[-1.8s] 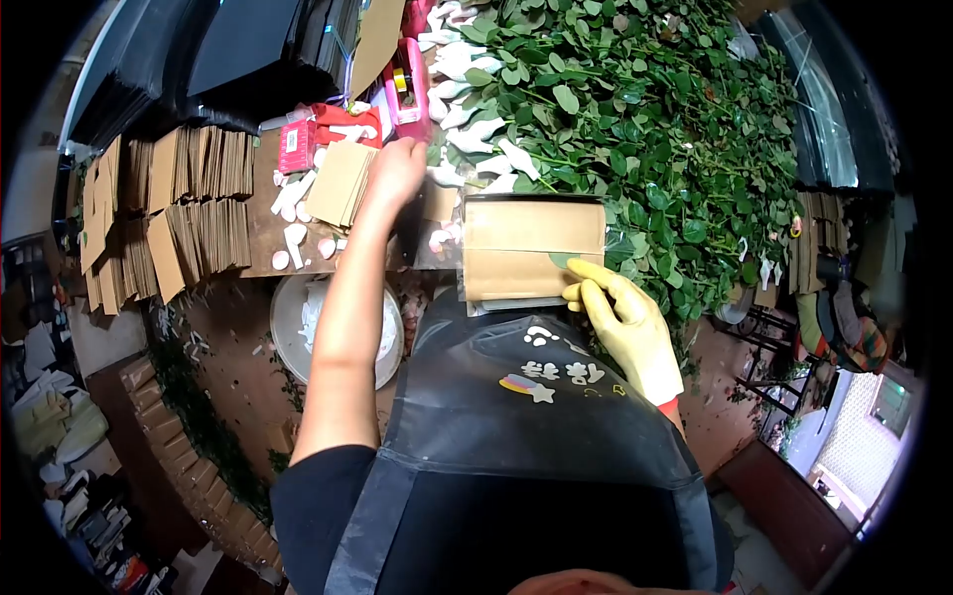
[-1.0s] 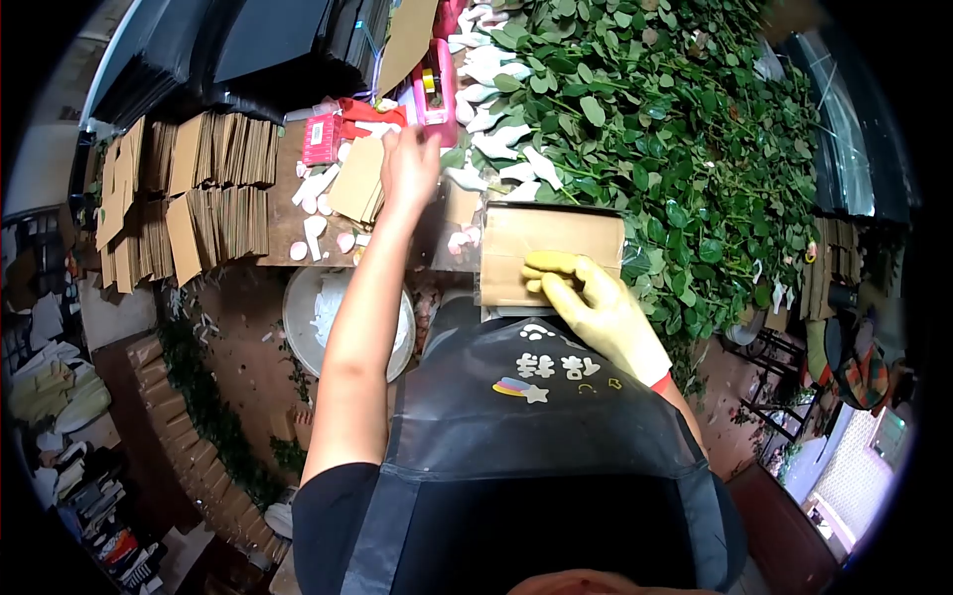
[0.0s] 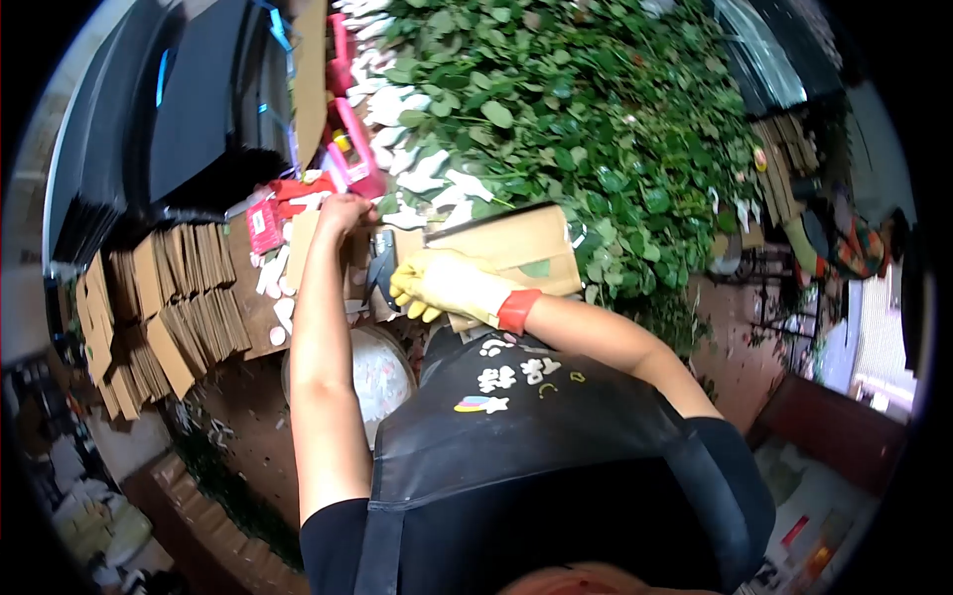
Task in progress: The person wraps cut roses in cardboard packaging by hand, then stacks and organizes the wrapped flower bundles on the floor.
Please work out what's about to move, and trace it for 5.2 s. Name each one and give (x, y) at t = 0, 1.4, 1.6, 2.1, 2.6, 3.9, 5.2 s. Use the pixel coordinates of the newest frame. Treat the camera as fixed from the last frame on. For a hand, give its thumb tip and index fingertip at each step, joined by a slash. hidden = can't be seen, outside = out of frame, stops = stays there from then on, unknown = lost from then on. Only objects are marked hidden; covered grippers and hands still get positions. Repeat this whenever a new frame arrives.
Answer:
cardboard-wrapped rose bundle: (509, 260) (509, 260) (509, 260) (552, 262) (741, 358) (768, 466) (781, 398)
left hand: (370, 203)/(372, 208) (380, 308)/(371, 298) (396, 320)/(389, 309) (451, 270)/(485, 257) (717, 414)/(789, 329) (618, 196)/(635, 180) (700, 222)/(710, 193)
right hand: (398, 282)/(397, 296) (587, 324)/(568, 303) (433, 349)/(428, 320) (534, 373)/(550, 348) (745, 379)/(732, 354) (778, 444)/(782, 430) (786, 434)/(792, 422)

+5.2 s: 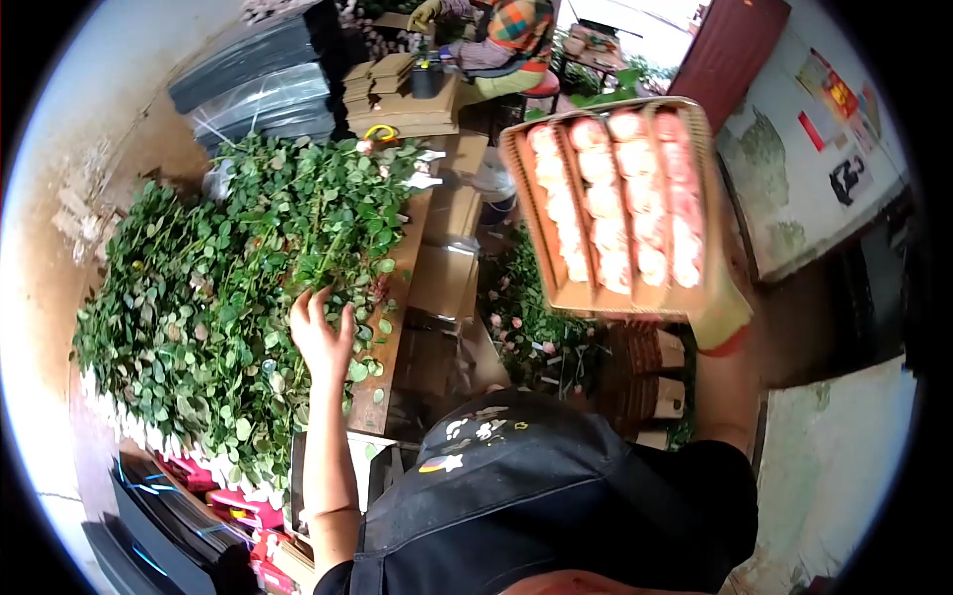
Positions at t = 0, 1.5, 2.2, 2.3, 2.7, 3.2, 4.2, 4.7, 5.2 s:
cardboard-wrapped rose bundle: (614, 205) (523, 291) (608, 277) (635, 271) (710, 314) (692, 499) (631, 483) stops
left hand: (348, 308)/(322, 290) (416, 261)/(443, 264) (545, 244)/(560, 261) (585, 229)/(600, 246) (702, 285)/(691, 277) (640, 395)/(645, 394) (579, 409)/(593, 397) (588, 416)/(598, 403) (593, 411)/(600, 394)
right hand: (651, 225)/(643, 203) (577, 279)/(570, 274) (643, 284)/(637, 276) (669, 277)/(663, 265) (737, 338)/(719, 331) (700, 526)/(695, 528) (638, 489)/(641, 496) (674, 456)/(672, 459) (690, 409)/(677, 413)

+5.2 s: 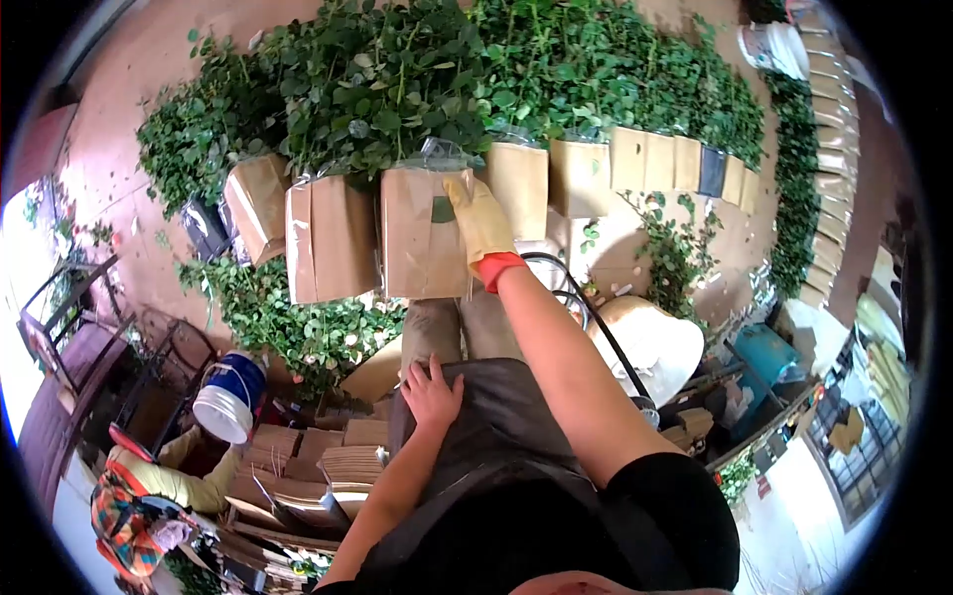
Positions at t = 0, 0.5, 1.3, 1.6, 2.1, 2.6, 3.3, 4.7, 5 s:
cardboard-wrapped rose bundle: (426, 232) (601, 379) (656, 179) (630, 177) stops
cardboard-wrapped rose bundle: (518, 189) (518, 189) (518, 189) (518, 189) (518, 189) (523, 191) (580, 250) (525, 174) (539, 174)
left hand: (460, 378)/(430, 355) (455, 374)/(430, 349) (549, 338)/(547, 314) (543, 335)/(543, 311) (488, 177)/(460, 172) (485, 157)/(489, 168) (601, 251)/(586, 195) (500, 186)/(492, 194) (524, 189)/(504, 191)
right hand: (451, 181)/(456, 186) (668, 327)/(657, 312) (676, 175)/(681, 153) (645, 167)/(661, 159) (624, 190)/(642, 178) (560, 162)/(545, 154) (559, 186)/(531, 180) (601, 177)/(612, 151) (613, 121)/(621, 120)

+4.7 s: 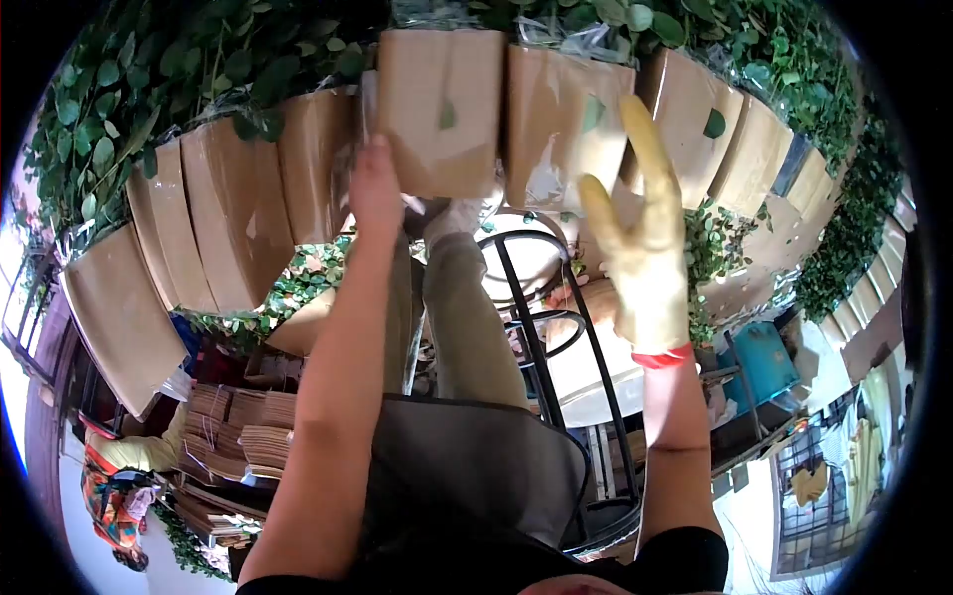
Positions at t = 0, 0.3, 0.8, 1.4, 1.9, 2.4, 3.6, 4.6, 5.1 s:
cardboard-wrapped rose bundle: (566, 131) (566, 131) (566, 131) (610, 135) (622, 149) (646, 151) stops
cardboard-wrapped rose bundle: (439, 113) (464, 118) (461, 117) (495, 118) (510, 119) (522, 81) (504, 128) stops
cardboard-wrapped rose bundle: (220, 216) (220, 216) (220, 216) (220, 216) (220, 216) (220, 216) (220, 216) (183, 254) (572, 378)
left hand: (384, 140)/(383, 148) (433, 146)/(403, 142) (454, 130)/(406, 122) (500, 143)/(436, 95) (523, 151)/(456, 109) (526, 162)/(495, 118) (447, 166)/(441, 153) (245, 383)/(212, 363) (339, 327)/(325, 303)
right hand: (590, 172)/(642, 106) (659, 26)/(677, 32) (599, 38)/(649, 38) (654, 56)/(656, 67) (656, 69)/(654, 74) (405, 136)/(398, 123) (412, 152)/(419, 110) (187, 176)/(238, 116) (731, 398)/(733, 321)

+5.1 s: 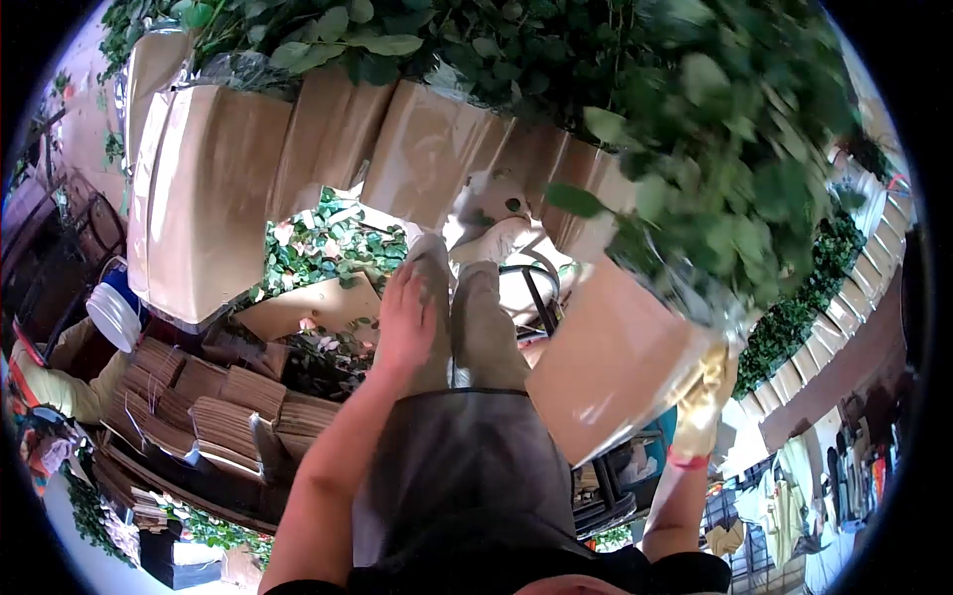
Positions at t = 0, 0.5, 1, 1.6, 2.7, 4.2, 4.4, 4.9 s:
cardboard-wrapped rose bundle: (622, 357) (524, 299) (532, 335) (523, 166) (525, 163) (489, 162) stops
cardboard-wrapped rose bundle: (204, 201) (204, 201) (204, 201) (204, 201) (204, 201) (187, 202) (245, 199) (534, 276)
left hand: (427, 300)/(424, 275) (487, 162)/(500, 143) (503, 110)/(506, 93) (473, 96)/(466, 86) (509, 165)/(509, 146) (422, 371)/(413, 355) (425, 370)/(417, 354) (432, 366)/(424, 357)
right hand: (716, 364)/(711, 331) (654, 278)/(645, 262) (630, 308)/(618, 297) (576, 147)/(587, 133) (547, 132)/(567, 125) (200, 102)/(261, 103) (300, 121)/(319, 96) (714, 305)/(684, 268)

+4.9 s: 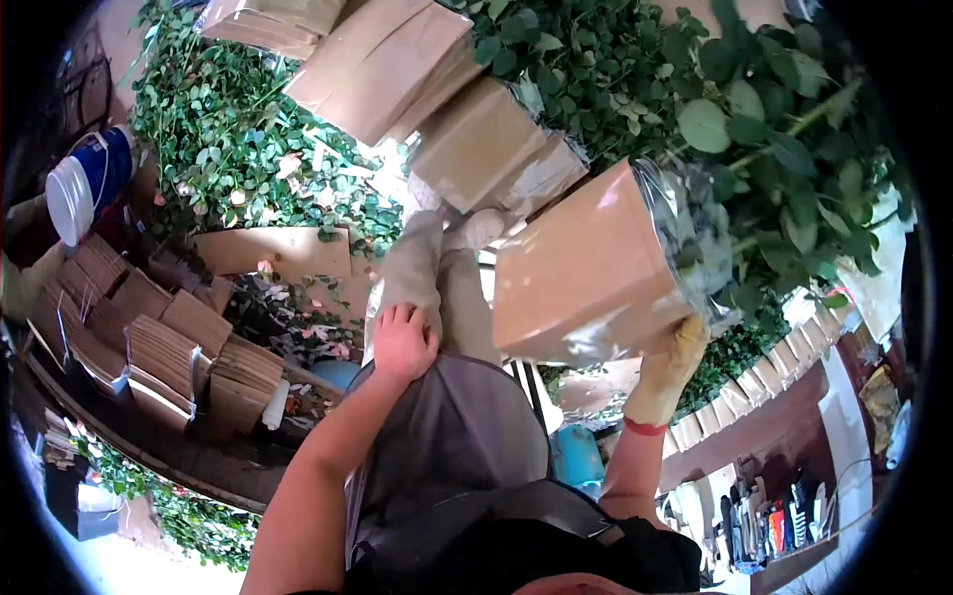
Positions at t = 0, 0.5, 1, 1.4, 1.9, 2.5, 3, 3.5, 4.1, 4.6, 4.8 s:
cardboard-wrapped rose bundle: (588, 271) (556, 192) (548, 203) stops
cardboard-wrapped rose bundle: (380, 65) (380, 65) (380, 65) (380, 65) (380, 65) (347, 87) (379, 96) (398, 77) (639, 267) (487, 163) (496, 155)
left hand: (430, 331)/(422, 322) (422, 330)/(417, 316) (422, 325)/(419, 311) (423, 327)/(420, 311) (423, 329)/(417, 319) (413, 334)/(409, 323) (404, 321)/(400, 312) stops
right hand: (694, 319)/(677, 294) (601, 182)/(600, 180) (621, 159)/(648, 143) (552, 148)/(561, 119) (430, 155)/(444, 148) (282, 8)/(338, 9) (390, 11)/outside (480, 12)/(479, 32) (748, 260)/(732, 220) (582, 144)/(570, 140) (574, 136)/(569, 138)

